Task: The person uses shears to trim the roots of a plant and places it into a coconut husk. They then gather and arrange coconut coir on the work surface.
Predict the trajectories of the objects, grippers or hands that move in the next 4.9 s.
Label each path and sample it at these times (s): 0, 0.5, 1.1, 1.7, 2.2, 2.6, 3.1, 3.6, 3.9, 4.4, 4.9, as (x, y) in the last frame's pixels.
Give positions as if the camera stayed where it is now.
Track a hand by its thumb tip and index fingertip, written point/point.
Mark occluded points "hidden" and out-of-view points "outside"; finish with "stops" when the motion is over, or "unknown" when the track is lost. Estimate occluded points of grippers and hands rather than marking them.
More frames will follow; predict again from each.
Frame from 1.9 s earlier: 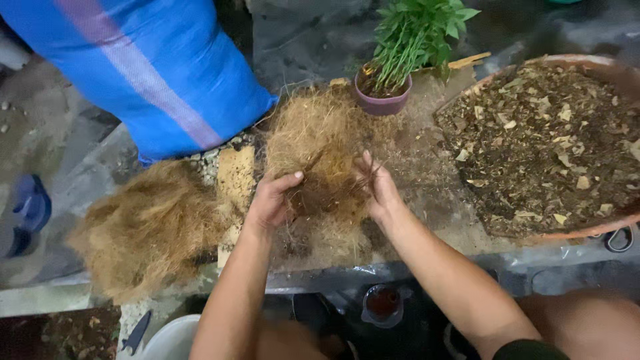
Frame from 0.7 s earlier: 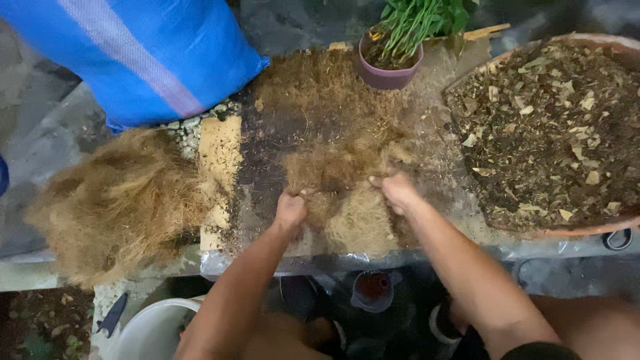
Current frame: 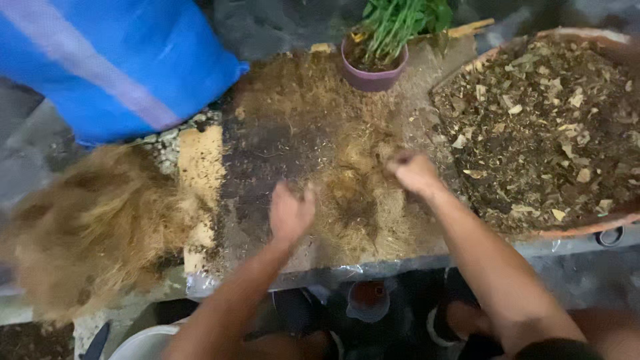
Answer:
flattened clump of brown coconut coir: (365, 190) (366, 196) (360, 190) (355, 207) (353, 191) (354, 202) (358, 199) (374, 208) stops
small tuft of coconut coir: hidden hidden (336, 140) (319, 128) (264, 150) (272, 148) (242, 160) (86, 115) (200, 95) (375, 148) (371, 149)
left hand: (314, 189)/(287, 187) (354, 146)/(337, 130) (339, 155)/(329, 134) (314, 147)/(305, 139) (278, 166)/(271, 153) (285, 161)/(277, 150) (246, 175)/(234, 161) (64, 111)/(74, 104) (189, 102)/(194, 101) (340, 158)/(301, 137) (363, 153)/(355, 145)
right hand: (387, 164)/(393, 160) (365, 145)/(365, 140) (355, 138)/(351, 132) (363, 177)/(371, 167) (370, 158)/(373, 156) (345, 168)/(352, 141) (331, 194)/(337, 158) (328, 188)/(337, 150) (328, 157)/(322, 145) (382, 123)/(377, 114) (387, 150)/(385, 136)

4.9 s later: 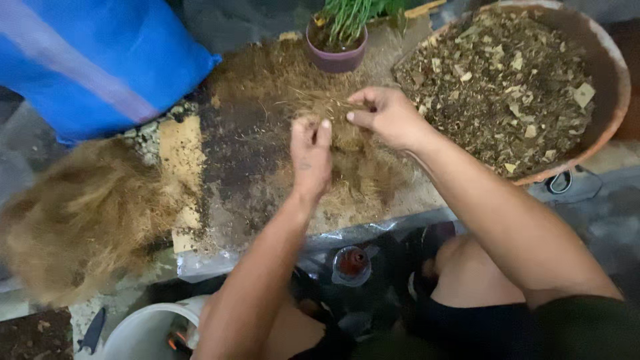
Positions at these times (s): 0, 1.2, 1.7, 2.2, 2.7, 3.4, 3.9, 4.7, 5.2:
small tuft of coconut coir: (335, 118) (342, 110) (345, 121) (338, 126) (341, 118) (334, 112) (340, 120) (327, 107) (334, 93)
left hand: (328, 122)/(321, 116) (339, 132)/(337, 123) (346, 134)/(336, 116) (349, 129)/(344, 116) (331, 120)/(329, 115) (335, 122)/(330, 108) (339, 134)/(334, 121) (331, 134)/(331, 133) (319, 122)/(311, 113)
right hand: (348, 116)/(346, 104) (369, 102)/(363, 96) (356, 121)/(353, 114) (348, 117)/(347, 115) (357, 99)/(356, 98) (360, 108)/(362, 105) (365, 110)/(363, 114) (342, 136)/(347, 117) (356, 109)/(360, 99)

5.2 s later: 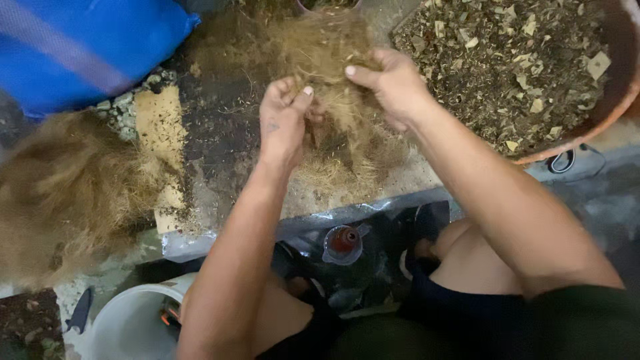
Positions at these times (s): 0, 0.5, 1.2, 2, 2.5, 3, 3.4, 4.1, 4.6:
flattened clump of brown coconut coir: (345, 160) (345, 160) (345, 160) (345, 160) (345, 160) (327, 146) (328, 159) (328, 159) (334, 146)
small tuft of coconut coir: (325, 58) (326, 84) (357, 104) (331, 117) hidden hidden hidden hidden hidden
left hand: (308, 91)/(299, 81) (320, 105)/(311, 91) (346, 168)/(334, 140) (360, 152)/(342, 125) (374, 158)/(341, 126) (351, 145)/(337, 133) (359, 153)/(344, 129) (363, 146)/(341, 118) (324, 107)/(304, 84)
right hand: (349, 76)/(354, 65) (351, 95)/(350, 91) (374, 112)/(376, 102) (361, 122)/(372, 115) (352, 119)/(361, 113) (356, 135)/(364, 128) (362, 132)/(370, 126) (371, 137)/(378, 130) (335, 89)/(349, 63)

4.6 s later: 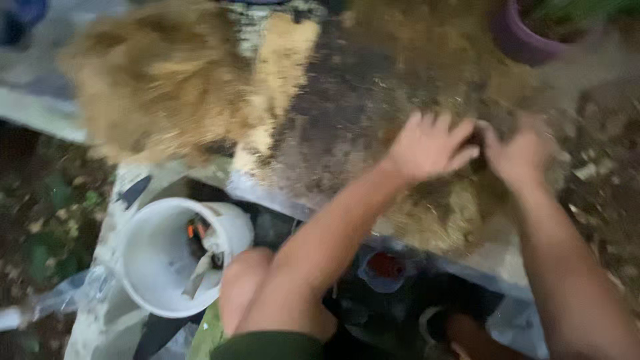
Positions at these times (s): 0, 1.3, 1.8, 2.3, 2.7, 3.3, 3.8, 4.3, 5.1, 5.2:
flattened clump of brown coconut coir: (445, 190) (441, 165) (434, 172) (441, 219) stops
large fluffy clump of golden coconut coir: (155, 80) (133, 14) outside (363, 83) (439, 120) (491, 102) (486, 93) (450, 129) (420, 110) (406, 115)
left hand: (468, 151)/(462, 114) outside outside (294, 30)/(302, 8) (377, 92)/(391, 65) (403, 94)/(353, 44) (255, 59)/(351, 33) (392, 112)/(376, 79) (368, 108)/(350, 77) (344, 90)/(355, 68)
right hand: (482, 129)/(516, 109) (490, 164)/(517, 149) (469, 146)/(495, 125) (517, 70)/(451, 47) (516, 113)/(535, 70) (565, 97)/(563, 60) (599, 58)/(619, 2) (491, 117)/(504, 71) (483, 109)/(492, 55) (534, 87)/(530, 45)

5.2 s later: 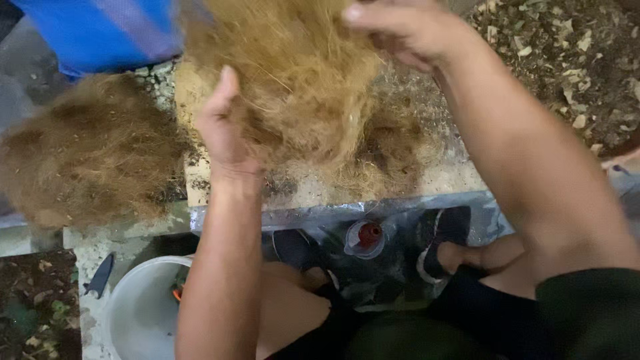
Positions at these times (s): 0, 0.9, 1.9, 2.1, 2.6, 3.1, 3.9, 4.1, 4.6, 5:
large fluffy clump of golden coconut coir: (288, 75) (209, 60) (386, 5) outside outside outside (357, 101) (343, 101) (341, 112) (340, 120)
left hand: (231, 72)/(239, 61) (139, 67)/(162, 44) (315, 111)/(305, 70) (284, 97)/(277, 77) (345, 77)/(327, 61) (126, 120)/(107, 111) (303, 98)/(307, 94) (293, 109)/(294, 102) (335, 117)/(318, 105) (375, 140)/(359, 108)
right hand: (355, 20)/outside (397, 103)/(428, 90) outside outside outside outside (384, 65)/(374, 51) (378, 70)/(367, 41) (372, 87)/(385, 83) (372, 83)/(389, 65)

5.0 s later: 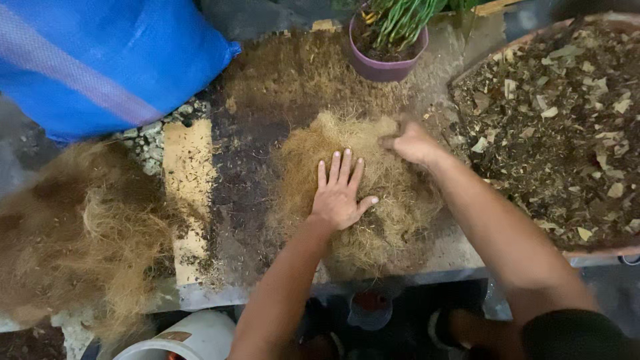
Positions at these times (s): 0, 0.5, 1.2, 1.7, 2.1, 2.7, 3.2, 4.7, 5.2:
left hand: (379, 197)/(362, 159) (376, 200)/(360, 164) (391, 200)/(370, 155) (388, 205)/(371, 162) (389, 205)/(368, 162) (384, 195)/(370, 157) (370, 185)/(367, 165) (366, 172)/(357, 156) (370, 182)/(354, 150)
right hand: (374, 137)/(393, 113) (342, 139)/(346, 122) (364, 142)/(365, 137) (349, 142)/(355, 122) (348, 135)/(355, 122) (375, 132)/(377, 129) (384, 159)/(389, 151) (366, 148)/(374, 129) (367, 140)/(391, 121)

